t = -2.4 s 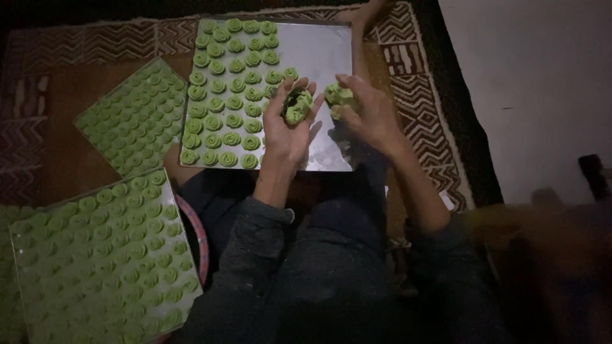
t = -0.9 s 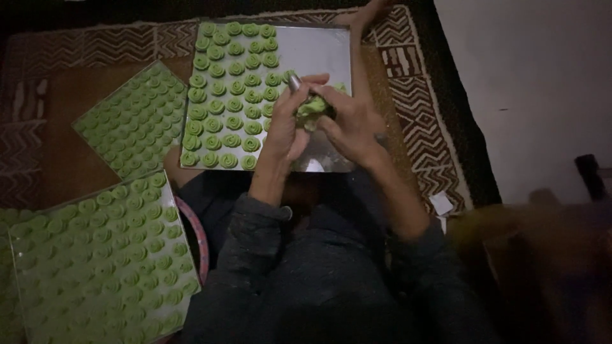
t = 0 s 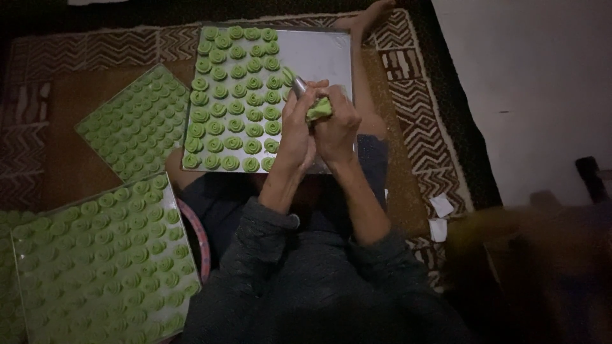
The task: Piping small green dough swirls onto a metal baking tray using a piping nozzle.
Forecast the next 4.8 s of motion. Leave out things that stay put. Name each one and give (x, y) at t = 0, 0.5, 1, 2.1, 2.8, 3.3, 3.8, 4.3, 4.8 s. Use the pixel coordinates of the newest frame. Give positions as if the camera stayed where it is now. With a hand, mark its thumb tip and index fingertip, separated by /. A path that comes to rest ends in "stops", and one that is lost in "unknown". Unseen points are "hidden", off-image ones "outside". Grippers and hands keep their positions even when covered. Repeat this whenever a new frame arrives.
metal piping nozzle: (300, 87) (304, 87) (317, 89) (353, 75) (322, 109) (344, 93) (345, 100) (343, 105) (341, 105)
handful of green dough: (319, 109) (323, 109) (337, 108) (374, 93) (348, 113) (371, 99) (371, 105) (369, 108) (367, 111)
green dough swirl: (288, 75) (291, 78) (306, 81) (333, 91) (313, 71) (292, 41) (292, 57) (291, 57) (289, 63)
left hand: (308, 90)/(313, 84) (311, 91)/(318, 87) (327, 90)/(330, 85) (317, 74)/(321, 76) (304, 61)/(308, 62) (286, 32)/(292, 33) (286, 50)/(289, 49) (285, 55)/(298, 40) (283, 68)/(297, 31)
right hand: (310, 94)/(320, 98) (308, 93)/(318, 97) (329, 87)/(339, 93) (362, 75)/(359, 53) (322, 110)/(319, 60) (347, 92)/(351, 48) (348, 108)/(347, 63) (340, 108)/(341, 73) (344, 109)/(340, 76)

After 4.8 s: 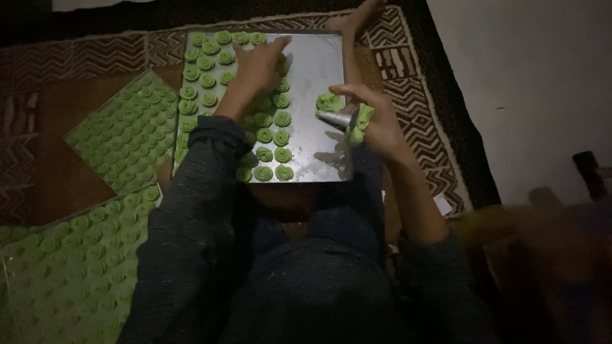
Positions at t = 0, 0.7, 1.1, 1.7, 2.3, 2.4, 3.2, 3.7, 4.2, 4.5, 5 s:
metal piping nozzle: (335, 118) (304, 105) (277, 102) (291, 98) (293, 99) (294, 100) (299, 97) (305, 93) (309, 94) (314, 93) (341, 101)
handful of green dough: (361, 124) (327, 123) (301, 116) (304, 124) (306, 130) (306, 131) (319, 120) (323, 112) (326, 113) (327, 118) (357, 122)
green dough swirl: hidden hidden hidden hidden hidden hidden (291, 86) (292, 78) (297, 84) (302, 87) (316, 97)
left hand: (276, 76)/(289, 39) (315, 99)/(321, 100) (283, 92)/(297, 93) (305, 93)/(312, 91) (303, 100)/(312, 93) (305, 99)/(316, 95) (309, 98)/(317, 98) (311, 96)/(318, 94) (314, 98)/(321, 93) (321, 87)/(307, 84) (300, 103)/(300, 81)
right hand: (338, 123)/(332, 89) (331, 117)/(329, 101) (318, 134)/(313, 94) (302, 125)/(314, 108) (319, 139)/(312, 107) (313, 142)/(311, 106) (317, 106)/(318, 111) (313, 98)/(319, 101) (316, 96)/(324, 103) (327, 90)/(330, 99) (338, 104)/(343, 92)

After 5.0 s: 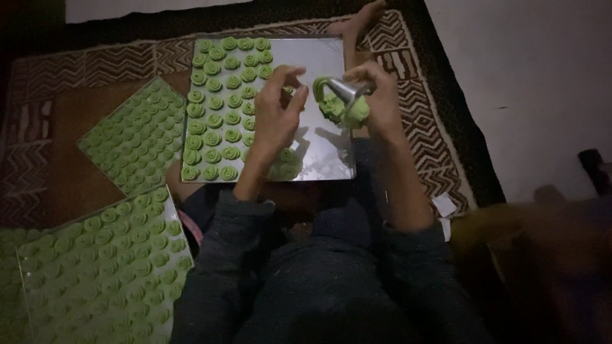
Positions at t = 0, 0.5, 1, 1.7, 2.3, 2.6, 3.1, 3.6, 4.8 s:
metal piping nozzle: (343, 91) (337, 79) (303, 120) (326, 99) (354, 108) (355, 107) (352, 111) (350, 114) (348, 117)
handful of green dough: (359, 111) (352, 105) (320, 138) (346, 119) (368, 128) (369, 128) (367, 131) stops
green dough swirl: (319, 88) (309, 97) (292, 79) (289, 45) (288, 44) (286, 48) (288, 52) (285, 51) (284, 57)
left hand: (305, 92)/(304, 70) (302, 80)/(305, 85) (277, 67)/(286, 64) (285, 42)/(292, 35) (286, 42)/(287, 40) (282, 42)/(282, 42) (281, 47)/(287, 40) (282, 52)/(287, 45) (270, 51)/(284, 33)
right hand: (340, 94)/(345, 82) (350, 71)/(343, 56) (302, 122)/(306, 82) (319, 101)/(333, 46) (343, 113)/(353, 67) (347, 112)/(354, 68) (347, 118)/(347, 77) (338, 132)/(343, 84) (339, 130)/(341, 93)

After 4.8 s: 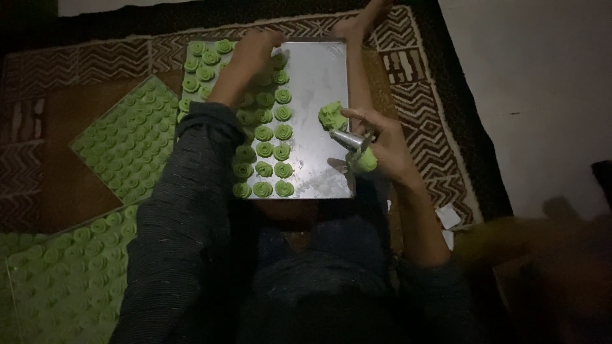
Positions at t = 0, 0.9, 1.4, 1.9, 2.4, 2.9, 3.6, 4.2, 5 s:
metal piping nozzle: (348, 140) (315, 127) (284, 129) (301, 124) (294, 125) (289, 126) (298, 133) (292, 122) (298, 120)
handful of green dough: (366, 161) (332, 156) (319, 153) (317, 148) (309, 147) (312, 146) (310, 163) (310, 153) (311, 145)
left hand: (268, 58)/(283, 39) (326, 126)/(334, 119) (288, 122)/(318, 116) (278, 115)/(300, 113) (268, 116)/(297, 109) (300, 134)/(307, 118) (312, 142)/(320, 114) (295, 122)/(313, 120) (301, 124)/(311, 113)
right hand: (339, 154)/(341, 114) (343, 133)/(338, 126) (326, 153)/(322, 122) (309, 150)/(327, 130) (315, 149)/(318, 126) (311, 150)/(312, 124) (310, 164)/(316, 136) (301, 165)/(310, 120) (312, 130)/(310, 123)

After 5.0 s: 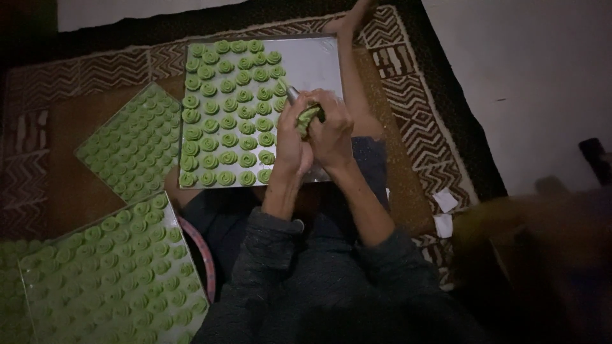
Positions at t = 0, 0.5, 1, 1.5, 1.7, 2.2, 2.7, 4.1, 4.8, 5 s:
metal piping nozzle: (294, 96) (295, 93) (298, 94) (333, 82) (328, 86) (333, 76) (303, 115) (331, 84) stops
handful of green dough: (307, 119) (309, 117) (315, 116) (352, 96) (349, 101) (349, 100) (323, 128) (348, 97) stops
green dough swirl: (284, 85) (284, 84) (288, 89) (309, 78) (304, 87) (301, 87) (292, 79) (268, 36) (272, 40) (271, 40)
left hand: (296, 102)/(305, 92) (298, 98)/(306, 95) (307, 97)/(313, 93) (299, 104)/(309, 106) (293, 85)/(297, 62) (288, 70)/(294, 70) (281, 65)/(288, 63) (264, 34)/(267, 27) (261, 41)/(273, 20) (262, 51)/(271, 14)
right hand: (307, 101)/(305, 94) (310, 99)/(307, 98) (315, 95)/(319, 102) (341, 76)/(340, 68) (334, 86)/(332, 76) (348, 64)/(338, 48) (293, 114)/(304, 68) (331, 90)/(328, 50) (323, 100)/(323, 55) (330, 92)/(327, 55)

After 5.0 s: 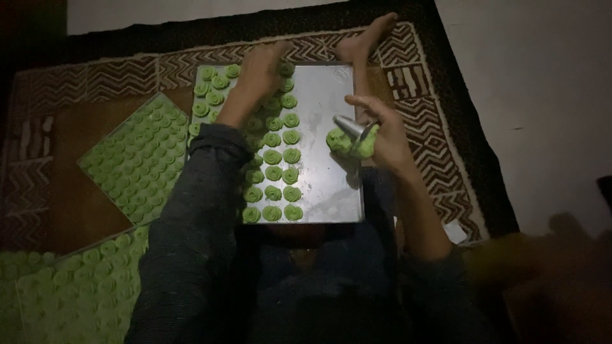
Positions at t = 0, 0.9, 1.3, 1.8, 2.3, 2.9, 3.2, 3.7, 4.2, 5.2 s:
metal piping nozzle: (350, 127) (293, 171) (252, 165) (273, 167) (261, 162) (268, 161) (280, 165) (276, 162) (277, 160) (290, 150)
handful of green dough: (367, 142) (315, 187) (284, 195) (300, 191) (290, 171) (282, 193) (293, 192) (293, 188) (292, 180) (307, 169)
green dough swirl: (287, 70) (283, 86) stops
left hand: (278, 80)/(289, 44) (306, 169)/(311, 163) (249, 165)/(273, 148) (258, 169)/(282, 155) (286, 168)/(275, 147) (274, 161)/(292, 153) (289, 171)/(295, 147) (281, 161)/(297, 150) (283, 155)/(297, 152) (298, 149)/(306, 146)
right hand: (347, 137)/(346, 99) (307, 178)/(304, 164) (285, 195)/(282, 175) (307, 179)/(304, 161) (303, 187)/(296, 152) (272, 205)/(270, 194) (290, 202)/(288, 168) (302, 185)/(291, 165) (294, 172)/(291, 164) (300, 153)/(306, 166)

